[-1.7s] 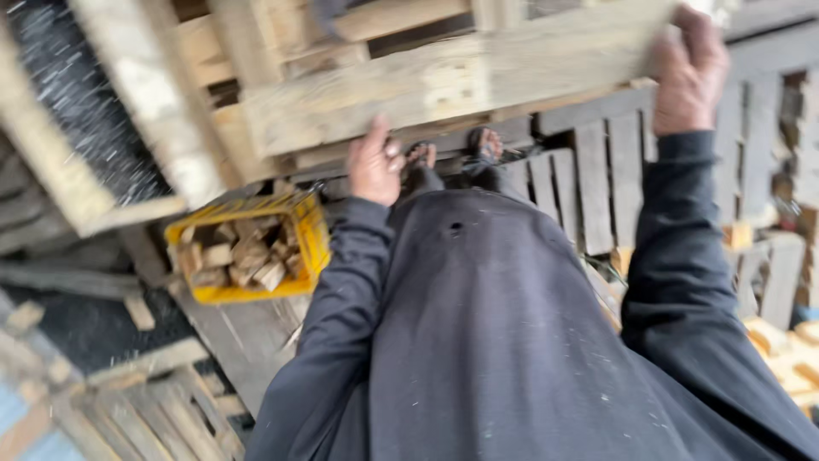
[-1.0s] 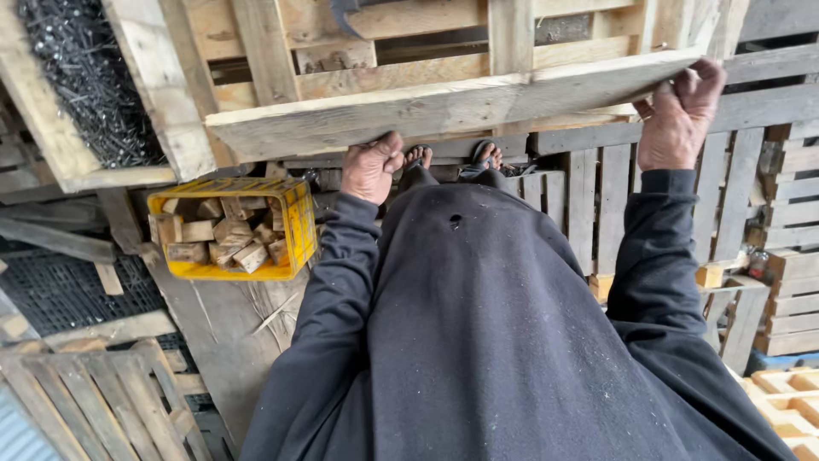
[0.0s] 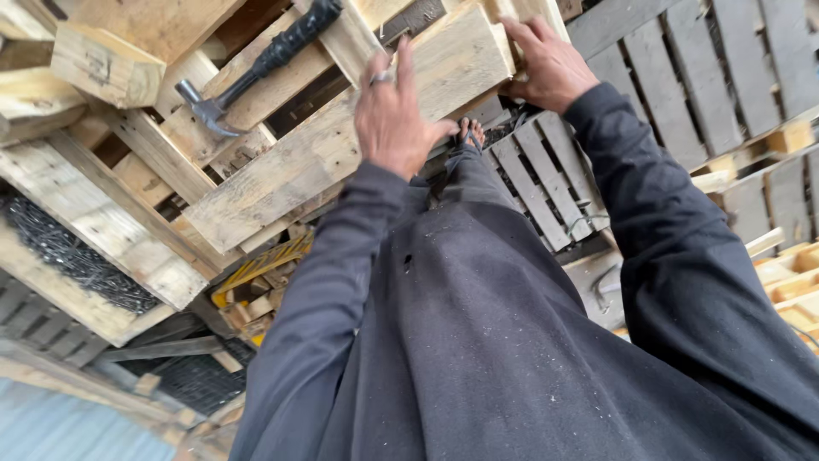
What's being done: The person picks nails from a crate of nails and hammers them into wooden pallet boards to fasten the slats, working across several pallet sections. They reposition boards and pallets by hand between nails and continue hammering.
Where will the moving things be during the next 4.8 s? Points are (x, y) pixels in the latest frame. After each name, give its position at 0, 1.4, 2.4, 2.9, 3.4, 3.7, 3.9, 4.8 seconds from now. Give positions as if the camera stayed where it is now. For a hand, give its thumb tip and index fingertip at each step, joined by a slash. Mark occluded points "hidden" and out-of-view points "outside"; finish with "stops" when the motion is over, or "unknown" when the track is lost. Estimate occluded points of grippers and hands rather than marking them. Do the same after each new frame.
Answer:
long pale wooden plank: (352, 134) (359, 150) (371, 142) (371, 134) (368, 126) (364, 124) (378, 118) (364, 126)
left hand: (454, 131)/(398, 45) (462, 144)/(433, 66) (470, 130)/(444, 53) (477, 121)/(448, 35) (342, 96)/(344, 90) (314, 181)/(274, 149) (307, 211)/(236, 155) (494, 111)/(466, 4)
right hand: (504, 91)/(503, 19) (458, 145)/(485, 97) (459, 136)/(496, 100) (465, 121)/(498, 85) (489, 127)/(515, 103) (516, 95)/(527, 84) (535, 50)/(536, 47) (466, 97)/(528, 55)

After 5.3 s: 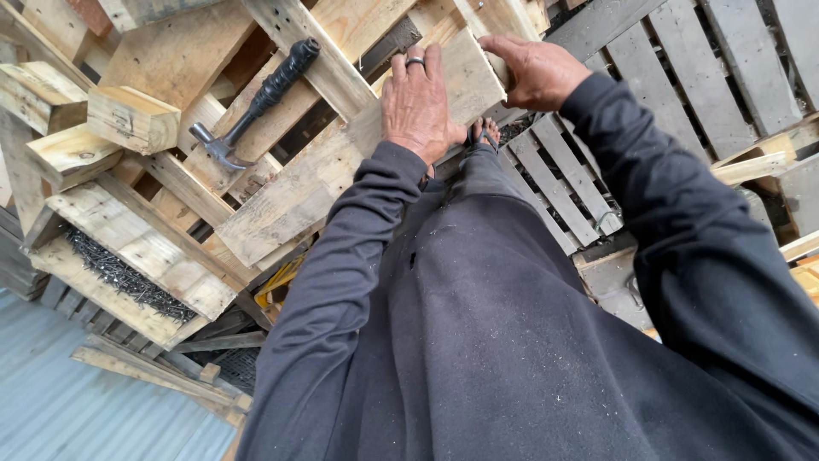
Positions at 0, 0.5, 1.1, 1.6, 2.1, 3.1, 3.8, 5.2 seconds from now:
black-handled claw hammer: (256, 106) (256, 106) (256, 106) (256, 106) (256, 106) (256, 106) (256, 106) (592, 149)
single steel nail: hidden hidden hidden hidden hidden hidden outside (449, 91)
left hand: (461, 131)/(432, 49) (460, 135)/(432, 50) (455, 132)/(429, 50) (474, 120)/(429, 37) (475, 122)/(430, 45) (475, 131)/(432, 50) (394, 101)/(393, 87) (464, 92)/(462, 85)
right hand: (504, 103)/(480, 41) (490, 96)/(479, 50) (482, 100)/(475, 48) (482, 110)/(476, 32) (478, 102)/(475, 37) (478, 111)/(477, 43) (533, 20)/outside (560, 200)/(568, 198)

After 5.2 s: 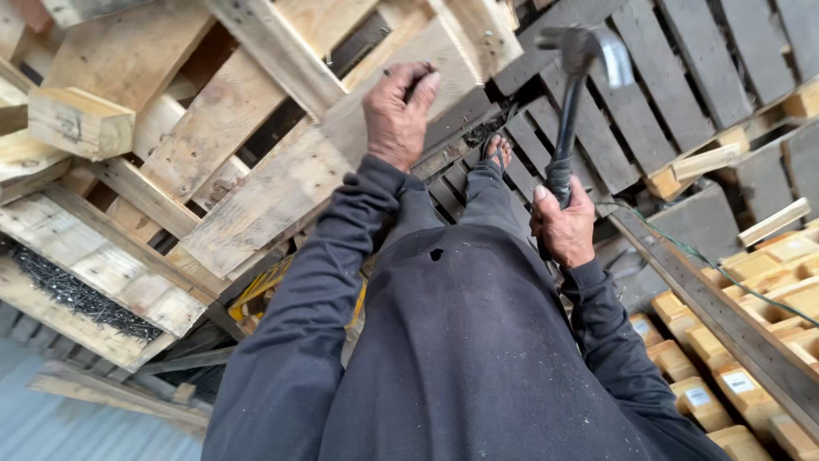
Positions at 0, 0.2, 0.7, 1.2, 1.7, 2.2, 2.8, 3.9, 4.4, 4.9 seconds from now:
black-handled claw hammer: (567, 134) (529, 169) (508, 161) (526, 141) (512, 174) (513, 146) (526, 140) (462, 211) (706, 266) (609, 140)
single steel nail: (420, 77) (418, 67) (441, 67) (462, 60) hidden hidden hidden hidden hidden hidden
left hand: (435, 77)/(433, 70) (433, 68)/(427, 64) (453, 67)/(450, 62) (473, 59)/(468, 47) (433, 128)/(377, 49) (433, 125)/(387, 28) (447, 99)/(406, 3) (414, 49)/(397, 35) (416, 42)/(401, 27) (413, 39)/(396, 14)
right hand: (537, 188)/(545, 185) (525, 217)/(532, 214) (511, 208)/(521, 206) (527, 196)/(531, 197) (506, 222)/(507, 226) (513, 192)/(521, 198) (530, 178)/(532, 191) (481, 211)/(455, 229) (598, 264)/(593, 235) outside

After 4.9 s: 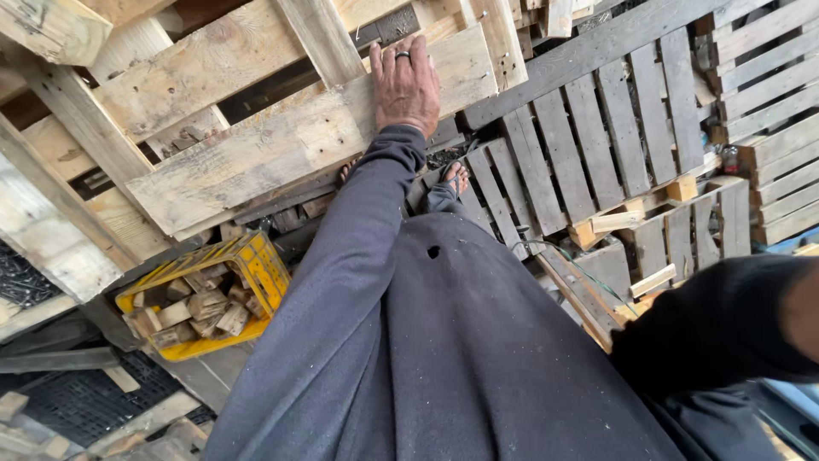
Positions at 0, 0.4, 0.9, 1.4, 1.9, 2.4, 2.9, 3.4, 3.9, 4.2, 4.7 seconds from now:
long pale wooden plank: (320, 131) (316, 131) (315, 131) (65, 220) stops
black-handled claw hammer: (610, 171) (569, 122) (527, 133) (305, 78) (133, 90) outside stops
handful of dark nails: hidden hidden hidden hidden hidden hidden outside outside outside (3, 254) (11, 228)
left hand: (427, 63)/(418, 37) (434, 64)/(422, 39) (427, 51)/(420, 27) (331, 68)/(279, 51) (8, 178)/outside (20, 157)/(16, 174) outside outside outside outside outside
right hand: outside (550, 192)/(551, 200) (521, 187)/(522, 192) (394, 118)/(409, 122) (256, 68)/(249, 36) (145, 88)/(118, 66) (29, 199)/outside outside outside (23, 202)/(14, 198) outside

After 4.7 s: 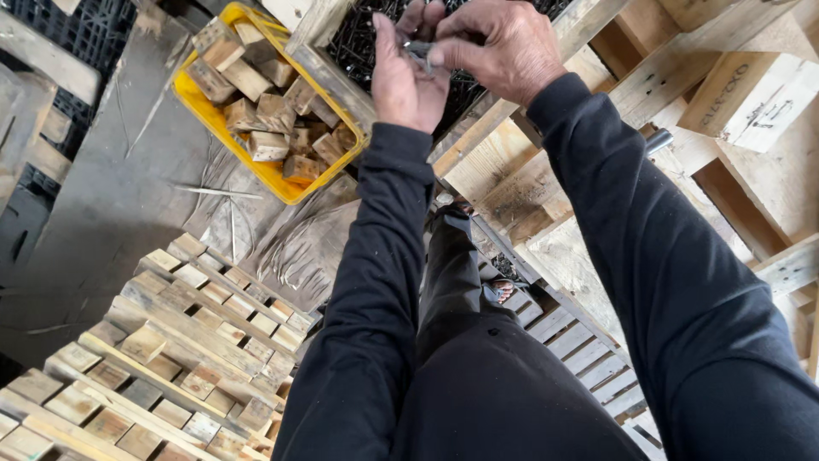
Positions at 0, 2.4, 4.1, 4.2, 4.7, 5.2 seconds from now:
black-handled claw hammer: (657, 141) hidden hidden outside outside outside
handful of dark nails: (417, 49) (416, 52) (613, 287) (618, 285) (685, 390) (678, 400)
left hand: (376, 18)/(412, 13) (402, 20)/(411, 33) (631, 293)/(616, 290) (640, 295)/(627, 291) (696, 405)/(689, 395) (683, 410)/(680, 405)
right hand: (444, 52)/(453, 36) (475, 18)/(488, 19) unknown

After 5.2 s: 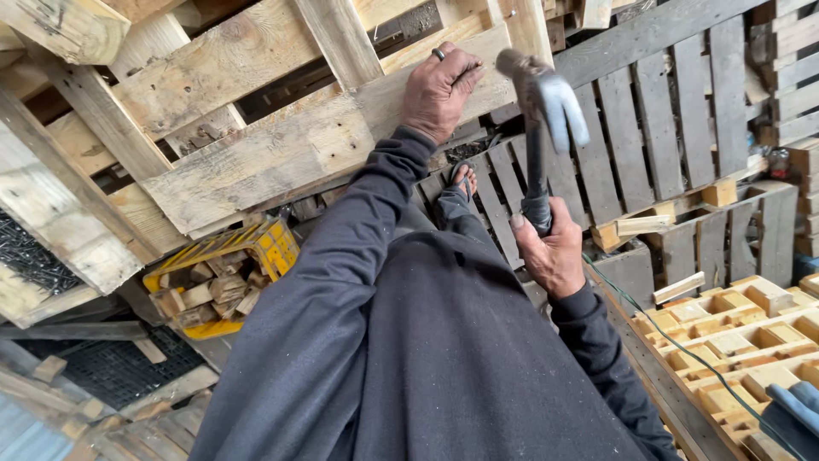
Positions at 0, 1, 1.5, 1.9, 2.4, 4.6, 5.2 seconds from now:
long pale wooden plank: (333, 132) (333, 132) (333, 132) (333, 132) (333, 132) (347, 114) (361, 116)
black-handled claw hammer: (537, 160) (639, 207) (782, 272) (549, 126) (511, 122) hidden hidden
handful of dark nails: (466, 73) (409, 30) (409, 30) (410, 25) (211, 188) hidden hidden
left hand: (481, 70)/(474, 71) (420, 33)/(418, 17) (417, 28)/(407, 4) (411, 21)/outside (210, 171)/(223, 174) (325, 163)/(266, 92) (332, 161)/(289, 111)
right hand: (514, 218)/(530, 212) outside (728, 273)/(720, 237) (528, 194)/(544, 192) (511, 187)/(524, 186) (406, 76)/(416, 40) (375, 146)/(369, 114)

